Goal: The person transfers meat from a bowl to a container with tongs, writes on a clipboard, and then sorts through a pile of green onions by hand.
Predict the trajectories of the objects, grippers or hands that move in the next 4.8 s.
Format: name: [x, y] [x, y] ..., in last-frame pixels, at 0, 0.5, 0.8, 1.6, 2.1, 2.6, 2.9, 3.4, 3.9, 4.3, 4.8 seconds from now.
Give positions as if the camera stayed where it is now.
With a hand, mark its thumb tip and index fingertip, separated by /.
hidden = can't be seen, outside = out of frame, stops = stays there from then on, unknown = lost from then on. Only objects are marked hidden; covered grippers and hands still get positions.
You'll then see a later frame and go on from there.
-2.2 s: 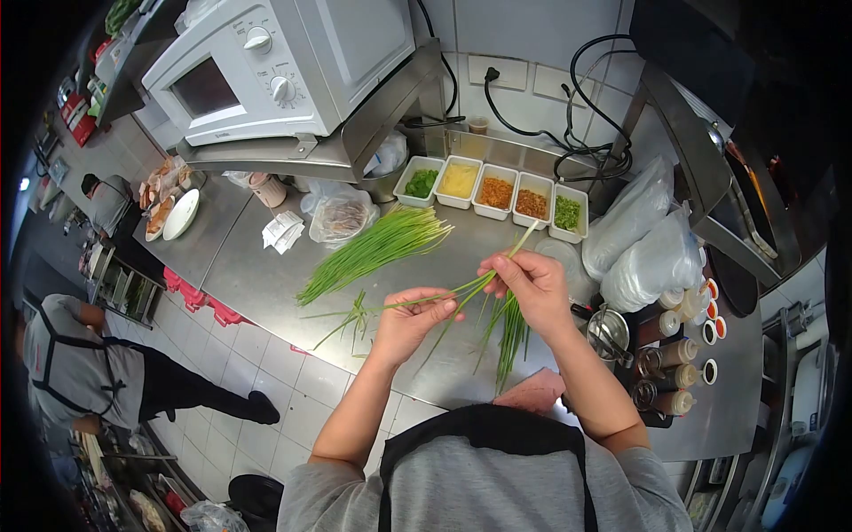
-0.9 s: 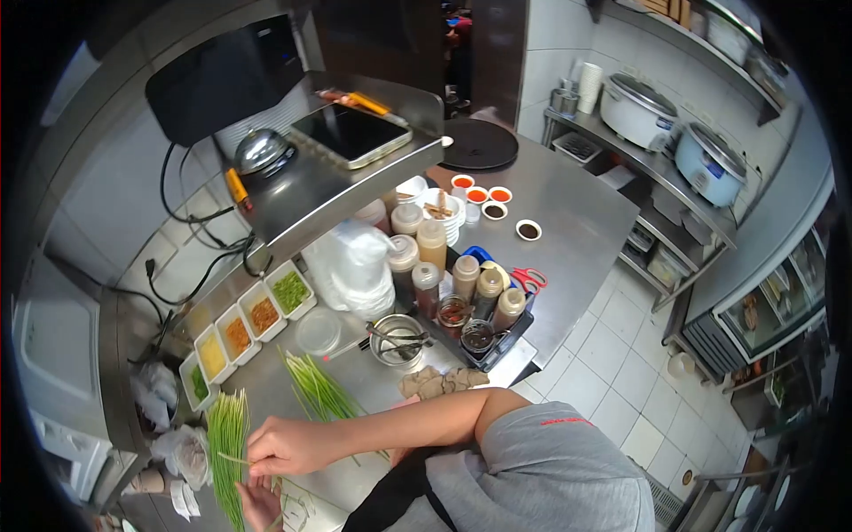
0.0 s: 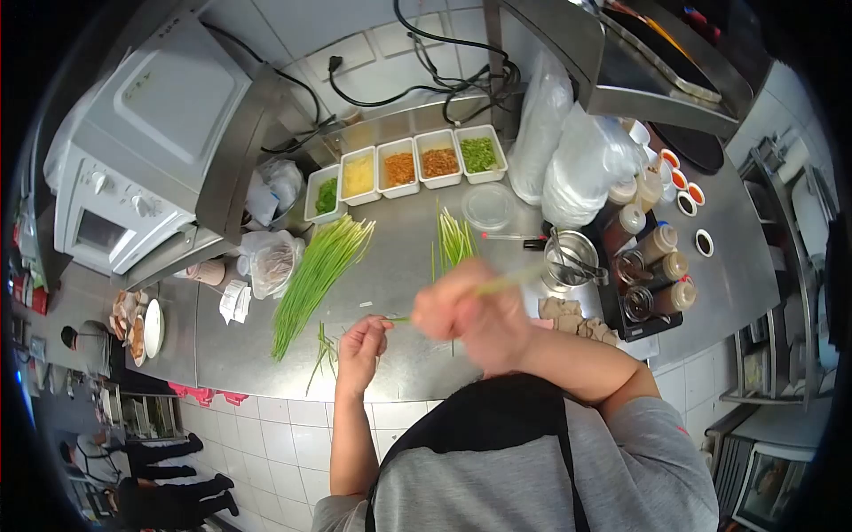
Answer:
green onion stalk: [446, 306] [453, 261] hidden hidden hidden hidden hidden hidden hidden hidden hidden
left hand: [377, 322]/[390, 326] [368, 328]/[356, 304] [422, 317]/[411, 290] [470, 314]/[464, 289] [460, 321]/[441, 303] [476, 338]/[457, 321] stops
right hand: [467, 295]/[450, 327] [440, 245]/[445, 229] [581, 342]/[568, 329] [640, 426]/[632, 431] [670, 417]/[662, 422] [696, 410]/[689, 415] stops

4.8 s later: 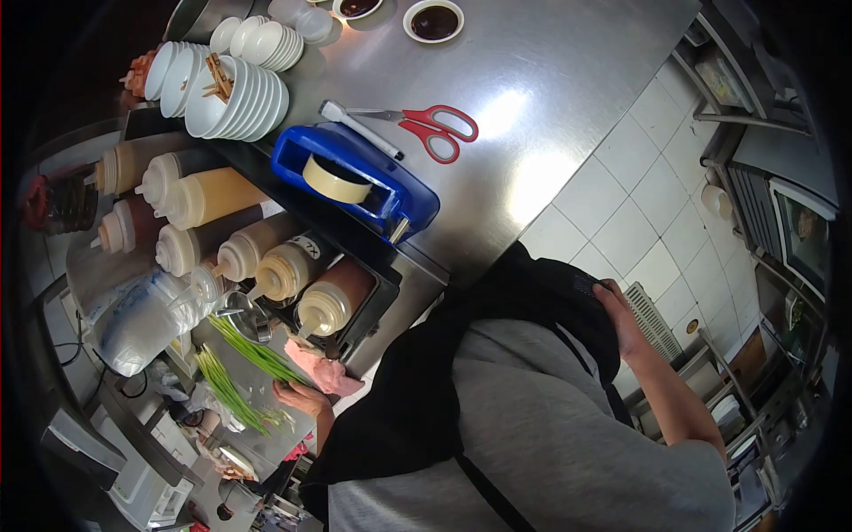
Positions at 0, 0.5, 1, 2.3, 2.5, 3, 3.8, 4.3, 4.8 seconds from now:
left hand: [291, 381]/[275, 380] [291, 381]/[275, 380] [291, 381]/[276, 380] [292, 382]/[275, 380] [292, 381]/[275, 379] [292, 382]/[275, 379] [287, 389]/[273, 386] [267, 391]/[251, 389] [224, 406]/[218, 403]
right hand: [598, 285]/[592, 288] [596, 282]/[590, 286] [597, 282]/[589, 286] [594, 319]/[590, 293] [593, 319]/[588, 293] [593, 318]/[588, 293] [558, 338]/[554, 311] [473, 393]/[474, 376] [348, 423]/[355, 404]

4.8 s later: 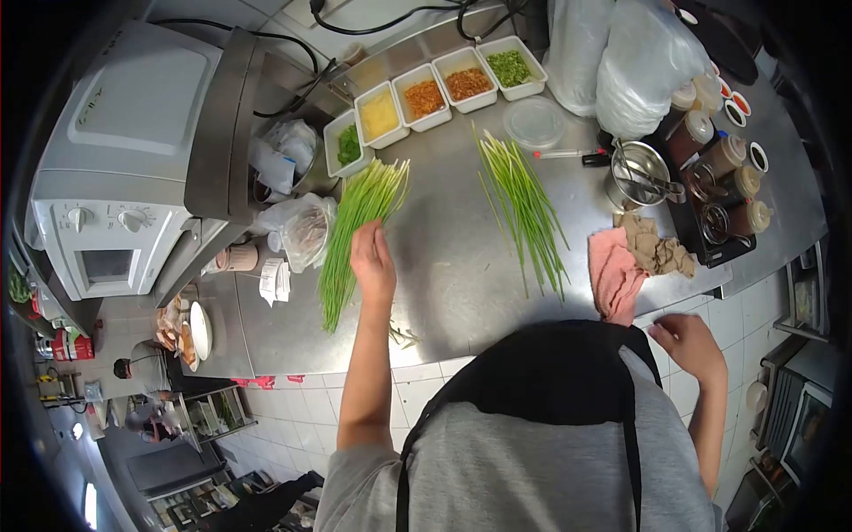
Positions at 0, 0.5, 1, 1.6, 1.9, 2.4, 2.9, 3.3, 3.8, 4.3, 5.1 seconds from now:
green onion stalk: hidden [369, 214] [469, 255] [490, 262] [494, 261] [455, 275] [440, 271] [461, 273] [472, 267] [471, 267] [491, 231]
left hand: [383, 232]/[376, 221] [391, 192]/[385, 190] [471, 244]/[468, 239] [486, 242]/[487, 238] [489, 241]/[492, 239] [468, 272]/[474, 266] [444, 250]/[457, 259] [466, 270]/[475, 282] [473, 266]/[482, 278] [476, 264]/[482, 260] [462, 267]/[470, 264]
right hand: [652, 339]/[660, 325] [596, 305]/[599, 283] [482, 234]/[480, 230] [494, 253]/[503, 251] [496, 255]/[501, 258] [520, 217]/[519, 223] [491, 251]/[483, 227] [511, 235]/[503, 228] [493, 249]/[490, 245] [487, 261]/[478, 248] [521, 193]/[508, 199]

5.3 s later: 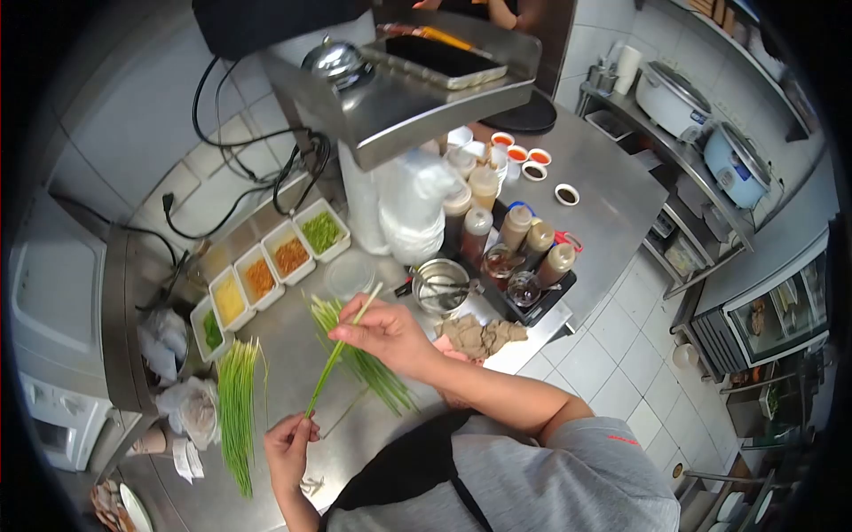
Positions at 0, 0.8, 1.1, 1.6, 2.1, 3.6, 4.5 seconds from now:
green onion stalk: [326, 372] [328, 380] [367, 302] [316, 378] [334, 353] hidden hidden
thin wilted green onion strand: [253, 395] [253, 395] [253, 395] [253, 395] [253, 395] [260, 392] [308, 416]
left hand: [309, 424]/[313, 417] [310, 425]/[317, 425] [276, 437]/[282, 442] [274, 409]/[267, 379] [314, 416]/[323, 406] [265, 410]/[259, 406] [285, 444]/[287, 445]
right hand: [341, 336]/[334, 336] [351, 347]/[347, 343] [396, 248]/[381, 259] [335, 289]/[330, 295] [373, 252]/[365, 260] [355, 433]/[337, 428] [333, 391]/[332, 389]

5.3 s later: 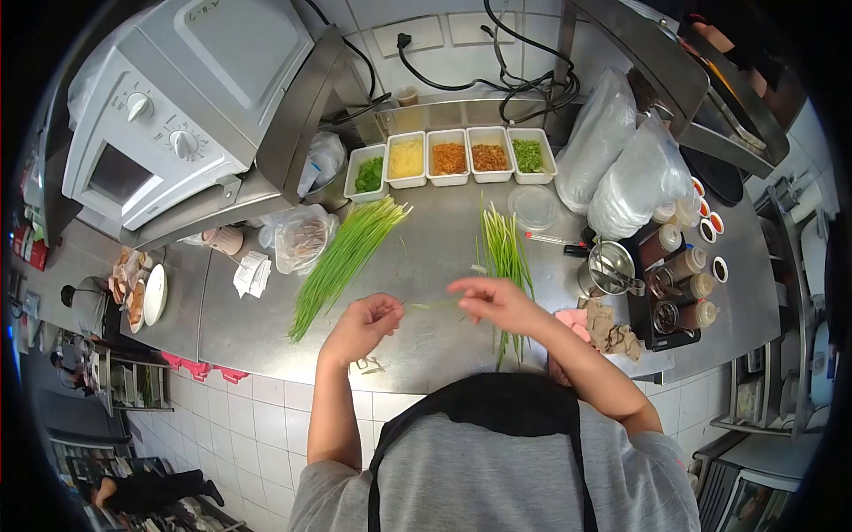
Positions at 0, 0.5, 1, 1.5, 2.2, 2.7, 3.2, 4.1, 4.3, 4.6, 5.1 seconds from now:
thin wilted green onion strand: [429, 306] [397, 295] stops
green onion stalk: hidden [356, 266] [388, 270] [434, 279] [460, 312] [459, 317] [429, 311] [447, 304] [479, 273] [475, 286] [492, 274]
left hand: [397, 318]/[396, 312] [375, 266]/[368, 257] [396, 267]/[391, 264] [442, 278]/[441, 264] [462, 318]/[463, 301] [460, 324]/[462, 307] [432, 319]/[432, 298] [434, 318]/[438, 316] [398, 329]/[395, 329] [418, 283]/[427, 275] [425, 327]/[427, 330]
right hand: [463, 307]/[452, 290] [475, 320]/[468, 304] [476, 323]/[469, 310] [469, 297]/[461, 287] [515, 255]/[509, 255] [492, 289]/[487, 287] [485, 298]/[479, 286] [482, 276]/[481, 274] [530, 242]/[522, 239] [495, 263]/[493, 264] [538, 236]/[533, 236]

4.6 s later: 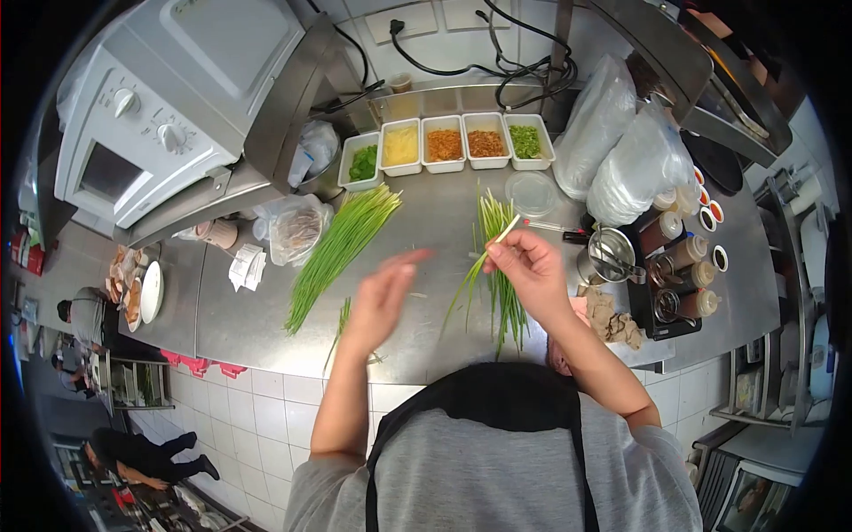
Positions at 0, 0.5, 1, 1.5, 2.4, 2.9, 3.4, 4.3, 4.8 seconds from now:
green onion stalk: [473, 274] [490, 261] [489, 264] [487, 267] [480, 274] [502, 255] [472, 273] [473, 279] [496, 253]
left hand: [413, 271]/[423, 263] [422, 317]/[424, 320] [484, 288]/[478, 275] [480, 281]/[475, 272] [459, 284]/[459, 281] [386, 302]/[384, 306] [470, 290]/[471, 275] [445, 268]/[475, 279] [438, 307]/[452, 306]
right hand: [493, 250]/[490, 251] [538, 222]/[532, 222] [504, 244]/[505, 247] [495, 249]/[499, 251] [484, 263]/[492, 255] [545, 212]/[545, 210] [500, 245]/[509, 239] [497, 248]/[506, 244] [553, 210]/[560, 207]

